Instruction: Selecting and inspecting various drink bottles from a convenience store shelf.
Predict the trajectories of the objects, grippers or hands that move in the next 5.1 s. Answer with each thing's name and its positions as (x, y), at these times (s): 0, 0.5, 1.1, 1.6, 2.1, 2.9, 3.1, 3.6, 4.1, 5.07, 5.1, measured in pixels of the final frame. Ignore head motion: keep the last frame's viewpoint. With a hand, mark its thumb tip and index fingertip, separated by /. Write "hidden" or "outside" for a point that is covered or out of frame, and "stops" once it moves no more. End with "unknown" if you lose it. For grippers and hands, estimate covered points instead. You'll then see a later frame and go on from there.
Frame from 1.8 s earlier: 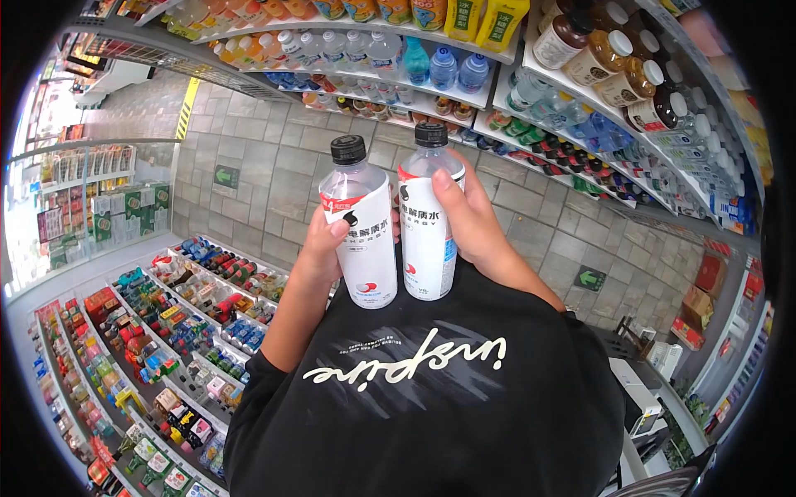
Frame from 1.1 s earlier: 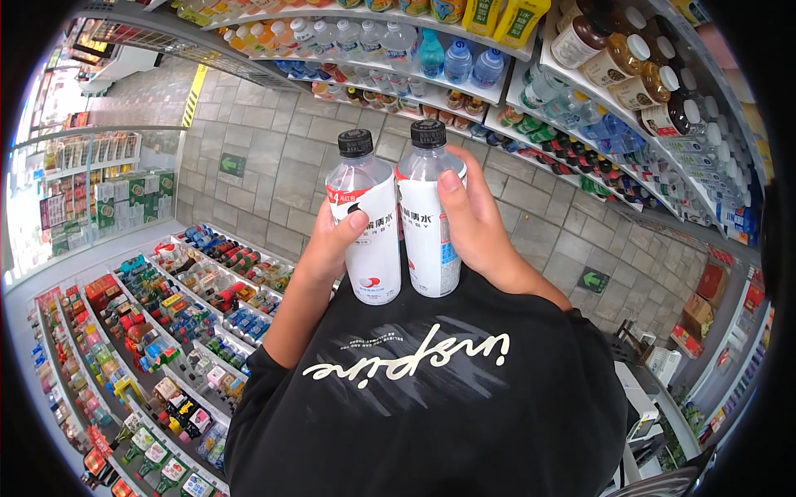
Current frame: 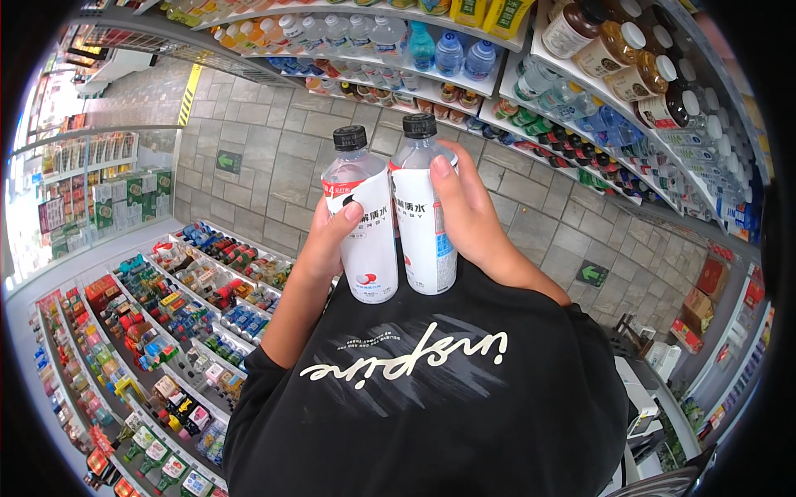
white-label electrolyte water bottle with red fruit logo: (363, 222) (365, 220) (362, 217) (352, 215) (292, 208) (240, 209) (234, 225) (224, 239) (219, 242) (305, 229) (314, 225)
white-label electrolyte water bottle with red fruit logo: (425, 212) (429, 208) (427, 204) (418, 199) (371, 188) (296, 199) (296, 209) (275, 227) (258, 230) (340, 197) (350, 192)
left hand: (356, 206)/(379, 176) (356, 199)/(380, 179) (355, 198)/(378, 181) (306, 193)/(369, 170) (244, 212)/(322, 174) (204, 183)/(257, 174) (202, 203)/(258, 190) (200, 223)/(240, 208) (198, 228)/(236, 216) (298, 237)/(319, 212) (308, 233)/(327, 209)
right hand: (433, 161)/(424, 150) (449, 150)/(429, 142) (443, 141)/(417, 144) (439, 143)/(414, 138) (361, 172)/(365, 139) (284, 161)/(299, 144) (279, 167)/(291, 158) (260, 208)/(282, 177) (287, 204)/(299, 187) (409, 191)/(409, 210) (418, 188)/(418, 206)

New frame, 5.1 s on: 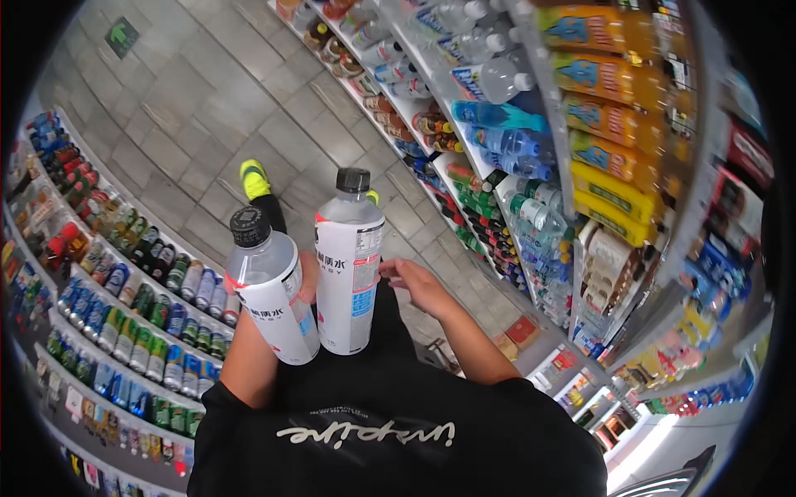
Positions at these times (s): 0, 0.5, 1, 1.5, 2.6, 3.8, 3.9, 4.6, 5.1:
white-label electrolyte water bottle with red fruit logo: (275, 293) (314, 213) (314, 212) (314, 202) (320, 195) (323, 194) (323, 195) (325, 196) (318, 190)
white-label electrolyte water bottle with red fruit logo: (348, 268) (351, 193) (345, 201) (341, 193) (345, 188) (347, 187) (347, 188) (348, 189) (343, 183)
white-label electrolyte water bottle with green fruit logo: hidden hidden hidden hidden (454, 88) (423, 111) (423, 111) (422, 111) (401, 146)
left hand: (262, 303)/(300, 273) (332, 215)/(337, 215) (318, 217)/(338, 203) (302, 205)/(318, 187) (309, 193)/(327, 184) (311, 186)/(333, 185) (311, 186)/(333, 186) (309, 187)/(336, 186) (294, 187)/(325, 178)
right hand: (395, 261)/(375, 270) (403, 121)/(424, 114) (404, 96)/(420, 88) (458, 89)/(462, 85) (465, 78)/(463, 85) (443, 115)/(437, 121) (442, 113)/(438, 118) (432, 112)/(449, 118) (434, 152)/(443, 145)

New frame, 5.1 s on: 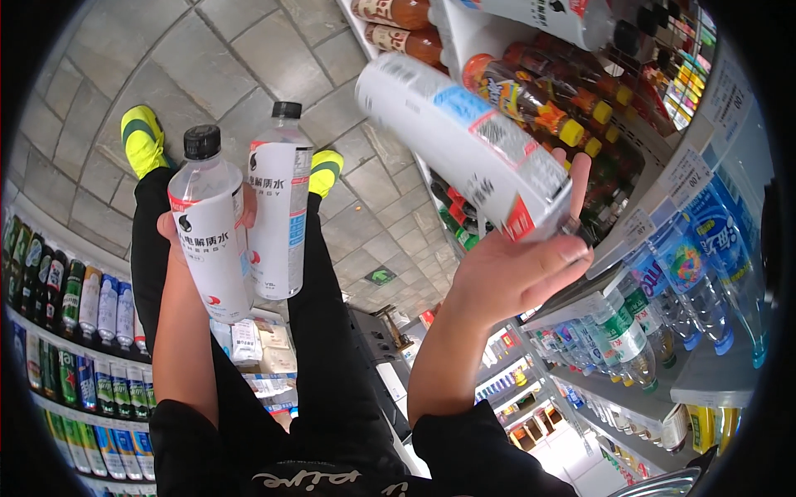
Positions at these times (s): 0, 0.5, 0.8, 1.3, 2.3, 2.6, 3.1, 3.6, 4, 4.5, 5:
white-label electrolyte water bottle with red fruit logo: (279, 205) (275, 205) (284, 219) (282, 216) (285, 207) (284, 203) (284, 196) (277, 186) (273, 188) (279, 198) (279, 205)
white-label electrolyte water bottle with green fruit logo: (468, 147) (396, 228) (358, 242) (350, 242) (354, 210) (358, 206) (354, 197) (349, 202) (347, 209) (389, 219) (539, 127)
left hand: (152, 237)/(233, 188) (144, 239)/(228, 189) (147, 243)/(231, 194) (148, 245)/(231, 196) (148, 249)/(230, 210) (138, 251)/(232, 217) (130, 241)/(231, 209) (137, 228)/(241, 187) (138, 237)/(237, 189) (141, 234)/(229, 183) (166, 229)/(237, 183)
right hand: (589, 246)/(589, 204) (512, 155)/(461, 145) (423, 127)/(352, 150) (428, 113)/(331, 172) (437, 89)/(358, 131) (436, 86)/(359, 134) (420, 76)/(353, 131) (387, 73)/(356, 131) (362, 88)/(354, 131) (440, 154)/(415, 155) (637, 176)/(616, 143)

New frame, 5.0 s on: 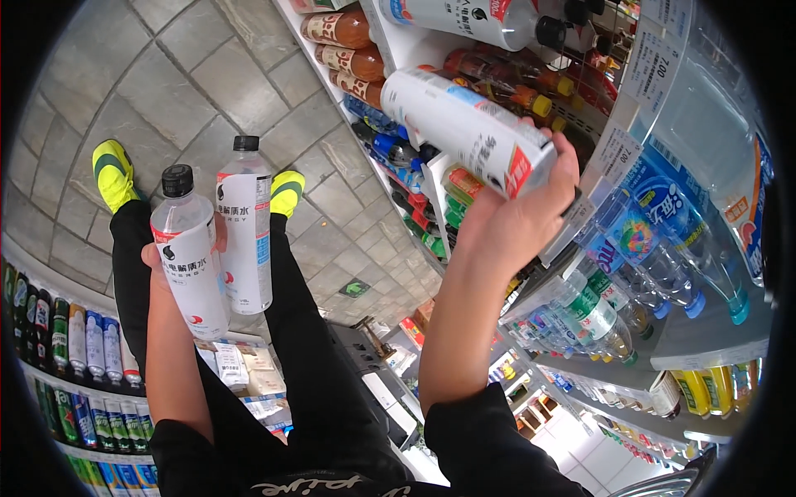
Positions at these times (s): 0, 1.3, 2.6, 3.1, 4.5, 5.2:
white-label electrolyte water bottle with red fruit logo: (192, 258) (195, 256) (198, 256) (198, 255) (228, 265) (233, 270)
white-label electrolyte water bottle with red fruit logo: (245, 229) (246, 228) (247, 228) (248, 228) (286, 248) (463, 103)
white-label electrolyte water bottle with green fruit logo: (473, 130) (478, 60) (541, 52) (540, 53) hidden hidden
left hand: (146, 260)/(206, 211) (152, 254)/(213, 215) (159, 254)/(219, 213) (160, 251)/(220, 212) (216, 280)/(264, 236) (207, 269)/(282, 234)
right hand: (572, 163)/(550, 135) (488, 65)/(554, 66) (516, 49)/(577, 37) (527, 45)/(584, 31) (301, 245)/(319, 240) (533, 123)/(535, 129)

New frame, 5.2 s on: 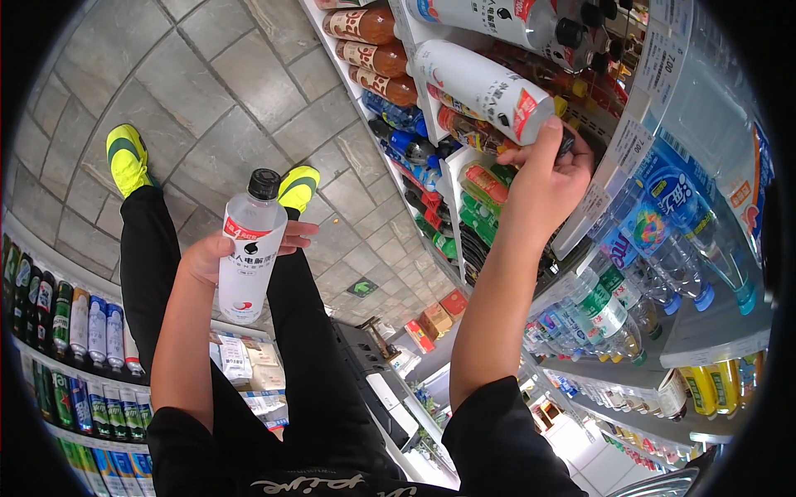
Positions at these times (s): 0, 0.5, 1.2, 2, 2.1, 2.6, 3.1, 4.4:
white-label electrolyte water bottle with red fruit logo: (250, 252) (247, 247) (258, 244) (257, 243) (256, 240) (265, 260) (335, 180) (490, 59)
white-label electrolyte water bottle with red fruit logo: (489, 94) (507, 59) (516, 52) (522, 56) (522, 56) (522, 56) (522, 56) hidden
left hand: (225, 247)/(301, 220) (220, 246)/(298, 219) (233, 241)/(303, 221) (233, 239)/(301, 219) (235, 236)/(299, 220) (266, 264)/(295, 245) (222, 183)/(250, 179) (249, 186)/(270, 189)
right hand: (552, 118)/(553, 126) (562, 65)/(578, 77) (528, 59)/(592, 69) (525, 81)/(601, 97) (506, 97)/(586, 107) (284, 213)/(303, 207) (368, 227)/(400, 208) (547, 86)/(565, 99)

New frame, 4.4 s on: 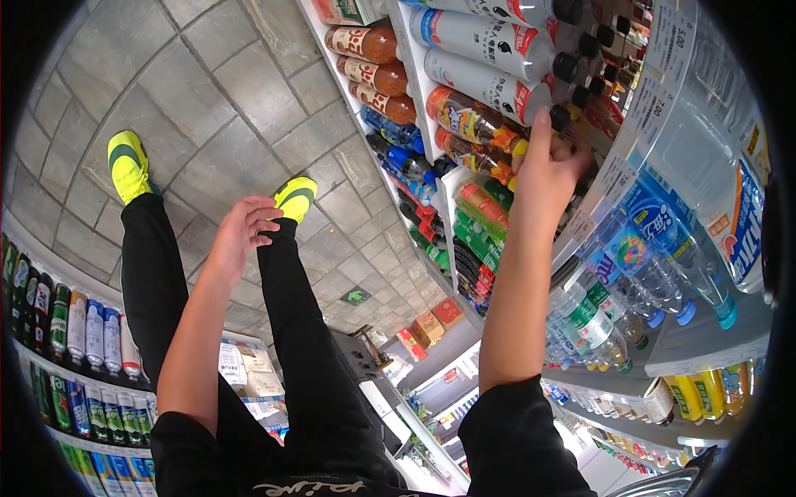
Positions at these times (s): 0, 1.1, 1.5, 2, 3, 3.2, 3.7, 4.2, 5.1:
white-label electrolyte water bottle with red fruit logo: (489, 87) (520, 92) hidden hidden hidden hidden hidden hidden hidden
white-label electrolyte water bottle with blue bottom band: (488, 42) (462, 159) outside hidden hidden hidden hidden hidden hidden
left hand: (252, 201)/(272, 204) (253, 251)/(273, 254) outside/(309, 487) unknown
right hand: (542, 114)/(558, 123) (493, 230)/(528, 226) outside unknown

